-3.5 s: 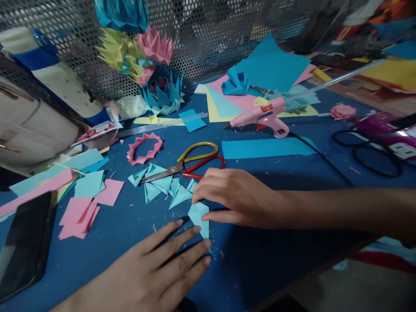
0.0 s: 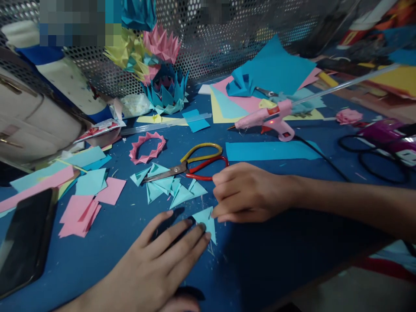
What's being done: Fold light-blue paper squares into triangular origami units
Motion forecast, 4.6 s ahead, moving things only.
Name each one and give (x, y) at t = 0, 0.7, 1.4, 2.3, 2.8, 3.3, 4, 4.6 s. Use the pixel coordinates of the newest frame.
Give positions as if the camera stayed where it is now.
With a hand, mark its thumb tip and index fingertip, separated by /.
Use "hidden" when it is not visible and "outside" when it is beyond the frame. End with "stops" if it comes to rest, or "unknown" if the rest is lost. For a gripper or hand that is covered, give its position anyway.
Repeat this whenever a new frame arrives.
left hand: (204, 307)/(209, 238) (202, 303)/(208, 233) outside/(220, 236) (216, 310)/(219, 235) stops
right hand: (221, 217)/(218, 214) (210, 219)/(209, 211) (218, 215)/(218, 218) (214, 213)/(216, 211) stops

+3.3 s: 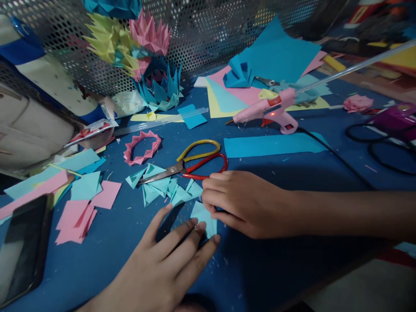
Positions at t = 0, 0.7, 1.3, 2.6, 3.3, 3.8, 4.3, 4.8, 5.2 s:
light-blue folded origami paper: (205, 218) (204, 218) (205, 218) (205, 218) (205, 220) (210, 228) (205, 223) (209, 228) (209, 228)
left hand: outside/(218, 239) outside/(218, 237) outside/(218, 239) (206, 307)/(217, 244) outside/(215, 242) (198, 235)/(206, 227) (201, 221)/(191, 215) (193, 226)/(207, 216) (196, 239)/(210, 222)
right hand: (212, 214)/(213, 211) (212, 214)/(214, 212) (213, 214)/(213, 212) (221, 230)/(218, 229) (220, 217)/(215, 211) (212, 217)/(212, 212) (212, 216)/(205, 202) (212, 214)/(212, 208) (213, 211)/(213, 207)

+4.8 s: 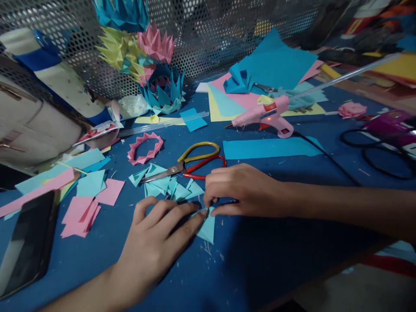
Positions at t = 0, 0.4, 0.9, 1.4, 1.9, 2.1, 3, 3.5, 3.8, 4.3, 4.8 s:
light-blue folded origami paper: (207, 224) (207, 225) (205, 222) (204, 221) (204, 220) (204, 221) (208, 237) (208, 237) (204, 226) stops
left hand: (192, 222)/(205, 213) (194, 234)/(208, 220) (192, 242)/(211, 226) (194, 250)/(213, 230) (197, 250)/(212, 233) (198, 253)/(213, 239) (195, 224)/(204, 228) (193, 245)/(214, 235) (219, 300)/(219, 254) (200, 272)/(213, 238) (198, 273)/(210, 237)
right hand: (210, 212)/(211, 206) (211, 209)/(212, 206) (215, 211)/(209, 215) (209, 214)/(207, 208) (216, 221)/(213, 214) (215, 214)/(211, 208) (208, 221)/(201, 211) (212, 214)/(216, 219) (211, 215)/(214, 213) (212, 216)/(210, 219) (215, 220)/(211, 222)

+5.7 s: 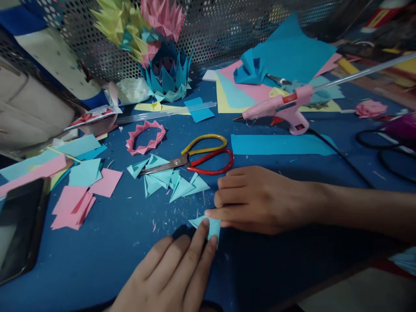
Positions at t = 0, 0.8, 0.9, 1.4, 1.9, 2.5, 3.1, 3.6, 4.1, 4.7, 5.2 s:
left hand: (222, 297)/(213, 241) (198, 292)/(196, 234) (199, 294)/(196, 236) (182, 273)/(197, 237) (183, 285)/(198, 248) (201, 290)/(200, 237) (191, 220)/(194, 220) (198, 214)/(196, 222) (201, 224)/(198, 227) (199, 239)/(203, 229) (201, 210)/(199, 218)
right hand: (222, 222)/(220, 217) (220, 219)/(209, 218) (220, 219)/(211, 219) (220, 221)/(218, 224) (220, 225)/(212, 223) (213, 217)/(203, 217) (211, 216)/(215, 213) (212, 217)/(217, 211) (216, 217)/(224, 216) (223, 216)/(214, 219) (213, 211)/(216, 212)

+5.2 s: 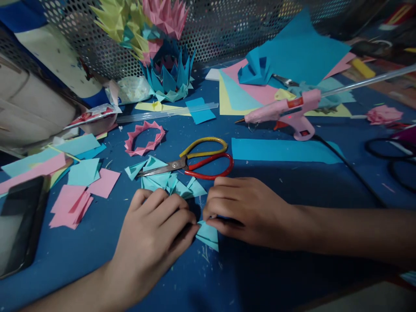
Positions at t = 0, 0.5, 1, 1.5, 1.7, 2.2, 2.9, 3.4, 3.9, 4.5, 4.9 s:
left hand: (195, 216)/(194, 224) (193, 232)/(196, 232) (180, 250)/(195, 232) (179, 252)/(192, 236) (183, 246)/(192, 235) (204, 235)/(193, 228) (191, 226)/(189, 229) (191, 220)/(191, 227) (189, 218)/(190, 229) (195, 241)/(199, 231) (190, 237)/(198, 224)
right hand: (208, 218)/(211, 219) (219, 222)/(219, 226) (220, 224)/(235, 230) (220, 225)/(232, 229) (223, 224)/(237, 226) (209, 232)/(213, 218) (209, 233)/(213, 221) (212, 222)/(218, 222) (213, 220)/(220, 222) (216, 214)/(222, 217) (204, 217)/(210, 217)

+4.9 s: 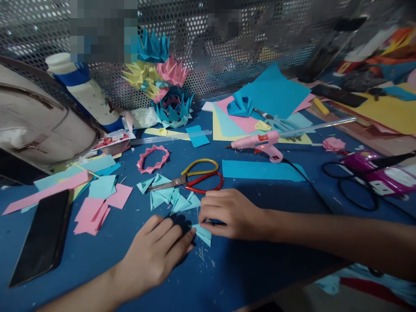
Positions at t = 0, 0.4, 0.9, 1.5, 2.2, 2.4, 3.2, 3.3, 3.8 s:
light-blue folded origami paper: (203, 233) (203, 233) (202, 234) (203, 232) (203, 233) (203, 232) (199, 224) (197, 221) (193, 219)
left hand: (190, 239)/(195, 229) (188, 238)/(193, 229) (186, 239)/(192, 230) (185, 238)/(191, 225) (199, 229)/(194, 225) (199, 231)/(193, 224) (194, 221)/(190, 232) (192, 218)/(190, 236) (192, 218)/(195, 241)
right hand: (200, 223)/(205, 224) (199, 225)/(201, 224) (201, 224)/(198, 225) (214, 231)/(214, 228) (208, 226)/(214, 222) (206, 229)/(208, 221) (196, 219)/(197, 219) (192, 214)/(195, 214) (177, 210)/(199, 218)

